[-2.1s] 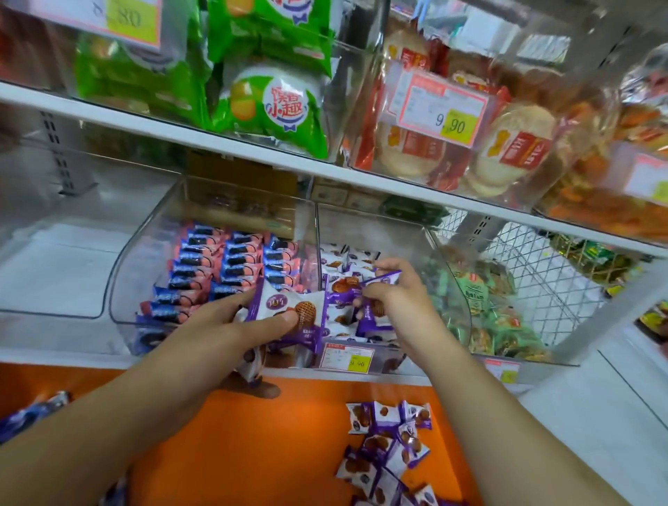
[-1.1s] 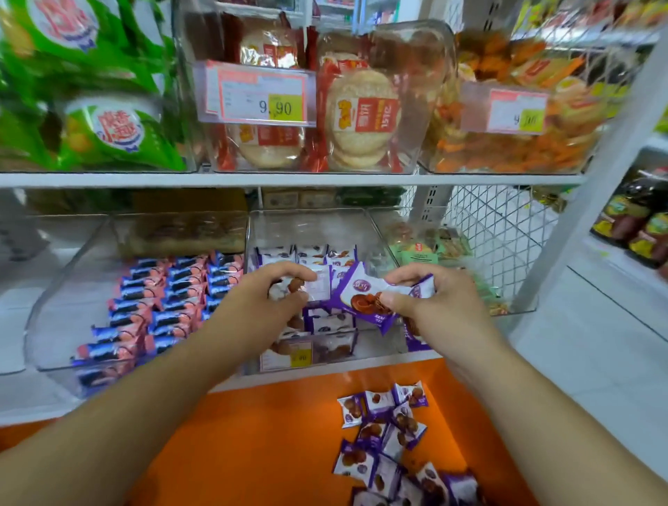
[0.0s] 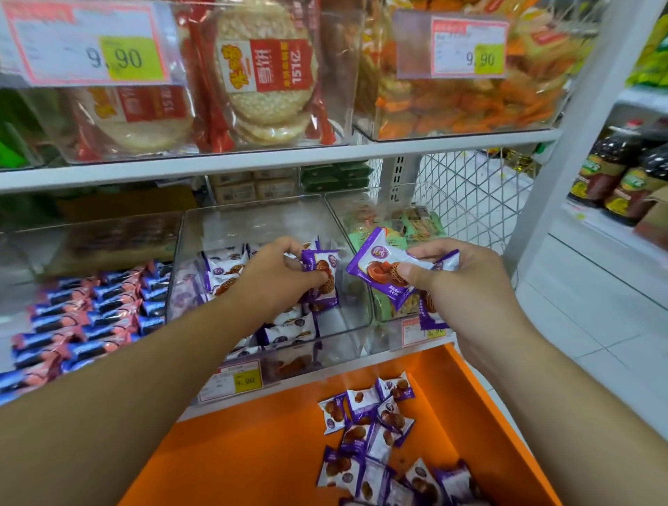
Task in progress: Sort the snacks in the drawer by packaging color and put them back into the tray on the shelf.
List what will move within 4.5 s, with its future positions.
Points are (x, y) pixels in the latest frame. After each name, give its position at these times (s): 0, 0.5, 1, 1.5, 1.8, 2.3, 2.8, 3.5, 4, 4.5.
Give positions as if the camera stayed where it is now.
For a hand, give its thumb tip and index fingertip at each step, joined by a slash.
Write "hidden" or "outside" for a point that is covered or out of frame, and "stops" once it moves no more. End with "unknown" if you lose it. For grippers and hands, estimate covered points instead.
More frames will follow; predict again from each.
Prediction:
purple and white snack packet: (384, 269) (380, 269) (373, 272) (351, 284) (329, 291) (334, 315) hidden hidden hidden hidden
purple and white snack packet: (322, 278) (326, 281) (329, 302) (327, 315) (327, 315) hidden hidden hidden hidden hidden
purple and white snack packet: (435, 297) (435, 297) (426, 298) (401, 302) (411, 290) (400, 290) (375, 284) (336, 294) (338, 317) (338, 323)
left hand: (326, 273)/(312, 260) (326, 285)/(320, 273) (329, 302)/(321, 300) (347, 270)/(358, 245) (327, 287)/(319, 281) (334, 325)/(326, 317) (369, 290)/(371, 267) (328, 297)/(327, 280) (333, 325)/(330, 312) (334, 326)/(337, 309)
right hand: (399, 260)/(409, 252) (395, 263)/(407, 253) (386, 266)/(396, 257) (362, 281)/(366, 266) (396, 265)/(397, 251) (382, 265)/(379, 254) (358, 247)/(354, 233) (365, 286)/(355, 243) (373, 294)/(354, 260) (376, 294)/(354, 263)

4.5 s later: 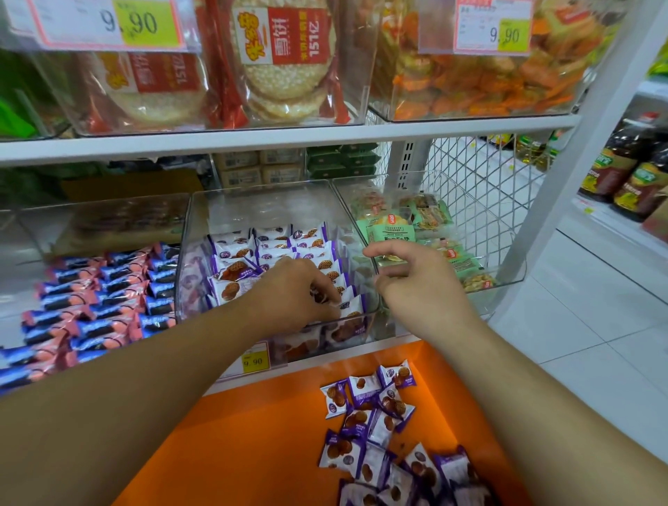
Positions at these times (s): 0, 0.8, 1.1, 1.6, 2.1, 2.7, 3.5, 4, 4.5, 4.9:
purple and white snack packet: (345, 308) (344, 314) (342, 307) (321, 311) hidden hidden hidden hidden hidden hidden
purple and white snack packet: (234, 271) (234, 271) (234, 271) (234, 271) (234, 271) (234, 271) (234, 271) (234, 271) (230, 282) (276, 219)
purple and white snack packet: (231, 290) (231, 290) (232, 292) (235, 294) (225, 286) (150, 267) (225, 224) (231, 226) (220, 225) (220, 225)
left hand: (341, 311)/(344, 295) (352, 314)/(359, 299) (344, 314)/(352, 285) (225, 298)/(234, 281) (205, 287)/(217, 272) (130, 293)/(142, 257) (163, 316)/(158, 241) (170, 310)/(154, 239) (171, 312)/(154, 236) (176, 310)/(154, 233)
right hand: (385, 279)/(363, 248) (387, 283)/(363, 250) (384, 282)/(363, 249) (324, 276)/(311, 238) (230, 296)/(225, 264) (202, 282)/(176, 252) (232, 224)/(234, 209) (241, 224)/(230, 211) (232, 282)/(225, 272) (282, 221)/(277, 209)

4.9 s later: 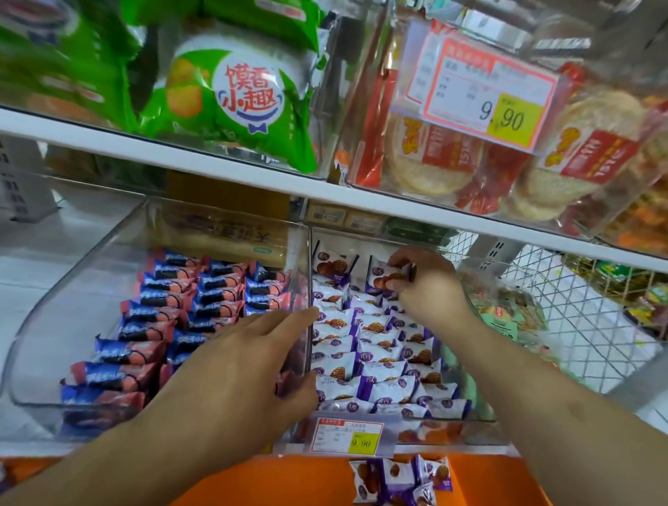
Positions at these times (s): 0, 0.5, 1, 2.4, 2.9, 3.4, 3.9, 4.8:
purple and white snack packet: (386, 278) (368, 273) (375, 279) stops
purple and white snack packet: hidden hidden hidden outside outside (516, 361) (408, 334) (404, 281)
purple and white snack packet: hidden hidden hidden hidden outside (514, 429) (416, 394) (416, 394)
purple and white snack packet: hidden hidden hidden outside outside (379, 337) (393, 340) (413, 345)
purple and white snack packet: hidden hidden hidden outside outside (419, 427) hidden hidden
left hand: (335, 371)/(336, 281) (337, 372)/(335, 281) (329, 376)/(334, 286) outside outside (399, 416)/(410, 394) (371, 364)/(373, 313) (341, 361)/(345, 302)
right hand: (392, 281)/(392, 268) (376, 276)/(373, 267) (389, 293)/(389, 262) outside outside (494, 398)/(506, 340) (395, 357)/(405, 311) (417, 278)/(411, 266)

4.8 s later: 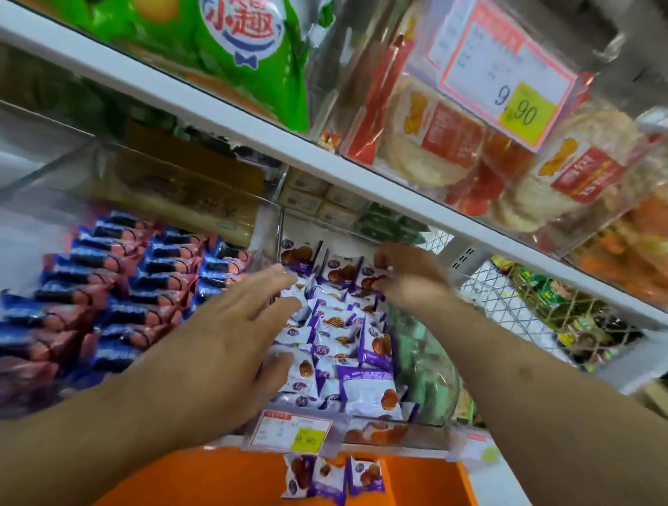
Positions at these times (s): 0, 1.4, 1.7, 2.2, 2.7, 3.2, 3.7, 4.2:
purple and white snack packet: (340, 270) (330, 263) (329, 263) (332, 269) stops
purple and white snack packet: (377, 345) (377, 345) (377, 345) (377, 345) (377, 345) (377, 345) (370, 336) (362, 286)
right hand: (384, 277)/(380, 265) (337, 264)/(345, 258) (334, 266)/(339, 254) (366, 279)/(358, 255) (374, 273)/(365, 263) (376, 273)/(369, 260) (377, 345)/(382, 324) (384, 277)/(376, 273)

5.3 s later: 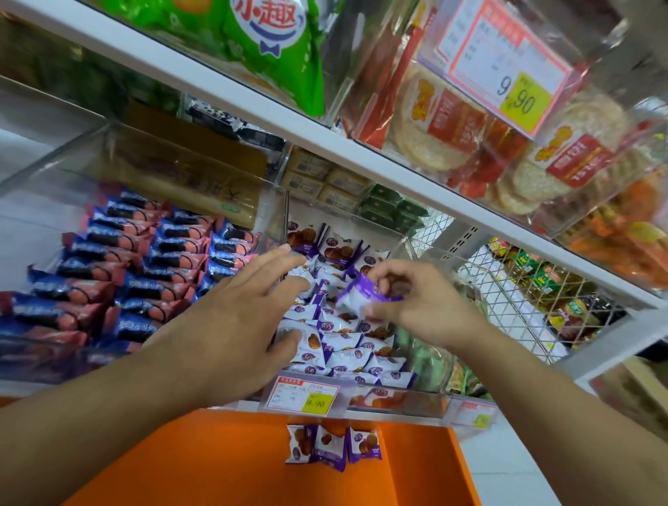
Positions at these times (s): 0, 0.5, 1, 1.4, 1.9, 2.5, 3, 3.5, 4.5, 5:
purple and white snack packet: (364, 297) (352, 315) (339, 254) (335, 262) hidden hidden hidden hidden hidden hidden
purple and white snack packet: hidden hidden hidden hidden (314, 277) (342, 264) (309, 248) (307, 256) (318, 259) (307, 262)
left hand: (305, 327)/(315, 277) (304, 326)/(313, 282) (304, 323)/(312, 278) (304, 323)/(315, 276) (303, 328)/(316, 288) (305, 329)/(314, 281) (305, 324)/(312, 278) (306, 314)/(315, 283) (311, 308)/(318, 254) (309, 311)/(318, 262)
right hand: (365, 312)/(367, 292) (357, 308)/(351, 303) (343, 258)/(341, 247) (336, 257)/(329, 242) (300, 307)/(313, 262) (328, 279)/(340, 249) (300, 247)/(309, 239) (323, 284)/(311, 269) (312, 278)/(322, 252) (303, 279)/(307, 245)

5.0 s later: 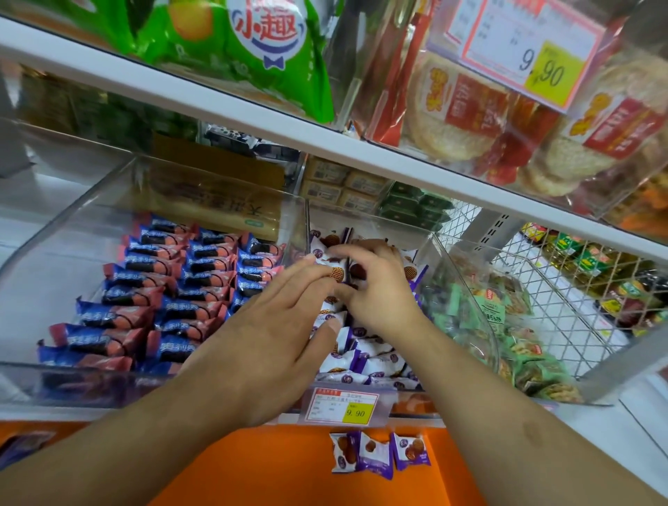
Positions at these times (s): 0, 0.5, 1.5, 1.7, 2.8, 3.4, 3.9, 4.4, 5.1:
purple and white snack packet: hidden outside outside outside outside (396, 324) (416, 317) (439, 331) (408, 326)
bunch of purple and white snack packets: hidden hidden outside outside outside (445, 345) (428, 346) (459, 380) (459, 380)
left hand: (339, 319)/(343, 268) (425, 460)/(426, 411) outside outside outside (353, 351)/(409, 317) (365, 376)/(419, 310) (399, 326)/(400, 328) (376, 332)/(362, 286)
right hand: (330, 286)/(331, 251) (432, 505)/outside outside outside outside (454, 362)/(469, 312) (438, 341)/(446, 313) (433, 358)/(438, 291) (410, 378)/(429, 306)

